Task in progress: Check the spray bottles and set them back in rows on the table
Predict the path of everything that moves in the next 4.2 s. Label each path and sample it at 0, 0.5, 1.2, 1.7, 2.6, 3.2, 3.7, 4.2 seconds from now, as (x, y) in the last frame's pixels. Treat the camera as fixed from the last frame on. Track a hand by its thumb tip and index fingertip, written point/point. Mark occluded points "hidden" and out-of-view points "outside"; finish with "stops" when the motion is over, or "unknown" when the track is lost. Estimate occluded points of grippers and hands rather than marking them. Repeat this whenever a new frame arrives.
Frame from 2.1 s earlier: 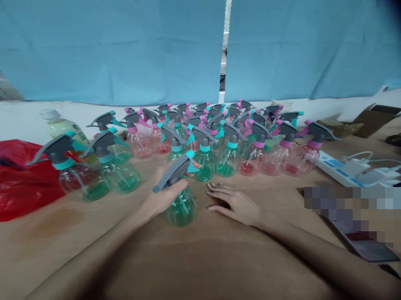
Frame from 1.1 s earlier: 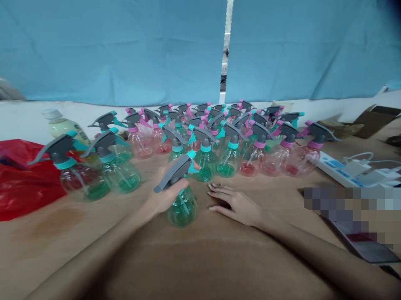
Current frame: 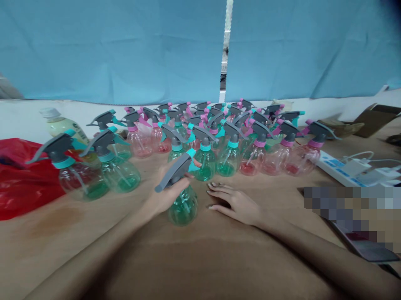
left hand: (189, 179)/(198, 164) (189, 178)/(195, 174) (191, 177)/(196, 167) (190, 177)/(198, 162) (190, 178)/(195, 175) (190, 177)/(198, 163) (192, 176)/(198, 163) (190, 178)/(198, 166)

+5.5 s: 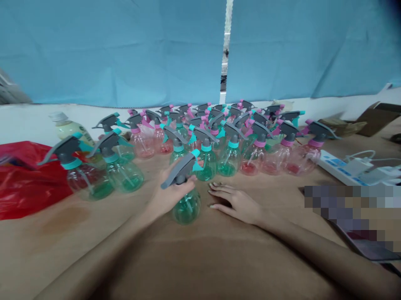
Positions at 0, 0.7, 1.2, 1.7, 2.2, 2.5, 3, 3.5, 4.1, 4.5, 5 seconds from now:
green spray bottle with grey and teal trigger: (185, 193) (149, 179) (153, 167) (151, 162) stops
green spray bottle with grey and teal trigger: (179, 154) (179, 154) (179, 154) (179, 154) (178, 173) (182, 186) (190, 196) stops
left hand: (193, 177)/(194, 174) (159, 172)/(152, 174) (158, 157)/(149, 157) (152, 165)/(138, 149) (174, 182)/(154, 153) (191, 175)/(186, 158) (199, 184)/(206, 162) (196, 184)/(202, 179) (201, 185)/(211, 177) (201, 185)/(210, 173) (202, 183)/(210, 177)
right hand: (213, 209)/(208, 193) (211, 208)/(206, 196) (181, 172)/(190, 155) (171, 167)/(183, 145) (169, 180)/(185, 163) (169, 218)/(191, 180) (218, 200)/(214, 195) (220, 201)/(213, 194) stops

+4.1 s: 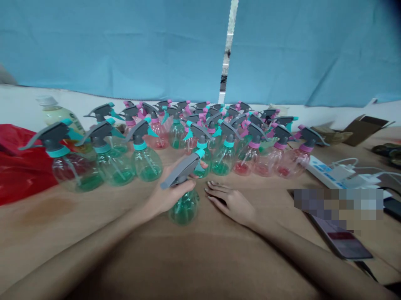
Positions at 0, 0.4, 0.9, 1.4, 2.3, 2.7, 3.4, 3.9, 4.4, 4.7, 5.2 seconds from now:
left hand: (194, 181)/(205, 174) (195, 181)/(204, 170) (196, 180)/(204, 174) (194, 182)/(199, 178) (197, 179)/(204, 163) (196, 180)/(204, 164) (194, 184)/(196, 183) (194, 182)/(202, 179) (197, 182)/(206, 169) (196, 182)/(202, 178) (196, 183)/(194, 189)

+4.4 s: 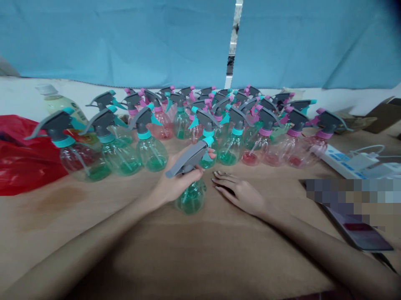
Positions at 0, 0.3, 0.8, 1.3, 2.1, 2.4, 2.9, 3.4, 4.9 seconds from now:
green spray bottle with grey and teal trigger: (190, 182) (189, 183) (189, 183) (189, 184) (189, 183) (190, 183) (190, 182) hidden (178, 144)
left hand: (204, 170)/(213, 156) (203, 171)/(209, 166) (202, 171)/(201, 177) (200, 173)/(204, 169) (203, 171)/(210, 167) (203, 171)/(212, 165) (200, 171)/(208, 167) unknown
right hand: (220, 189)/(211, 181) (220, 189)/(211, 181) (219, 189)/(210, 181) (219, 189)/(211, 181) (219, 189)/(210, 181) (220, 189)/(210, 181) (219, 189)/(211, 181) (217, 193)/(211, 180) (176, 167)/(182, 140)

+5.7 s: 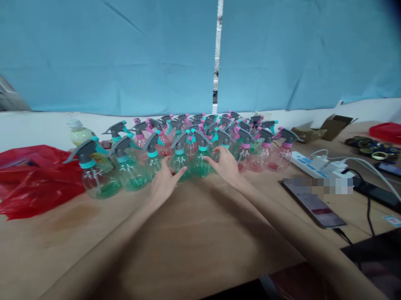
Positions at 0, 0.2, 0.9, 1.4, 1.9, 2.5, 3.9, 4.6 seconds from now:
green spray bottle with grey and teal trigger: (202, 157) (202, 157) (207, 156) (206, 157) (213, 158) (213, 173) (202, 183) (203, 182)
left hand: (184, 167)/(171, 158) (187, 162)/(170, 155) (187, 163)/(173, 155) (197, 175)/(193, 169) (203, 181)/(201, 177) (226, 164)/(209, 143) (207, 172)/(208, 172) (208, 172)/(212, 163)
right hand: (205, 157)/(211, 152) (198, 158)/(213, 144) (203, 157)/(213, 150) (201, 160)/(211, 145) (208, 160)/(216, 148) (204, 183)/(215, 166) (214, 191)/(210, 179) (216, 189)/(211, 180)

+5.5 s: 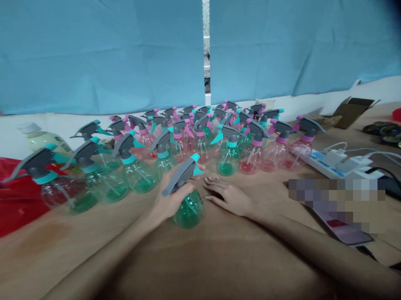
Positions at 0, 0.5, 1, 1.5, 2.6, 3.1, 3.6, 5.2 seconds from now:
left hand: (193, 184)/(199, 171) (190, 184)/(195, 180) (191, 183)/(195, 173) (193, 183)/(197, 170) (193, 182)/(195, 181) (195, 182)/(200, 171) (195, 181)/(201, 169) unknown

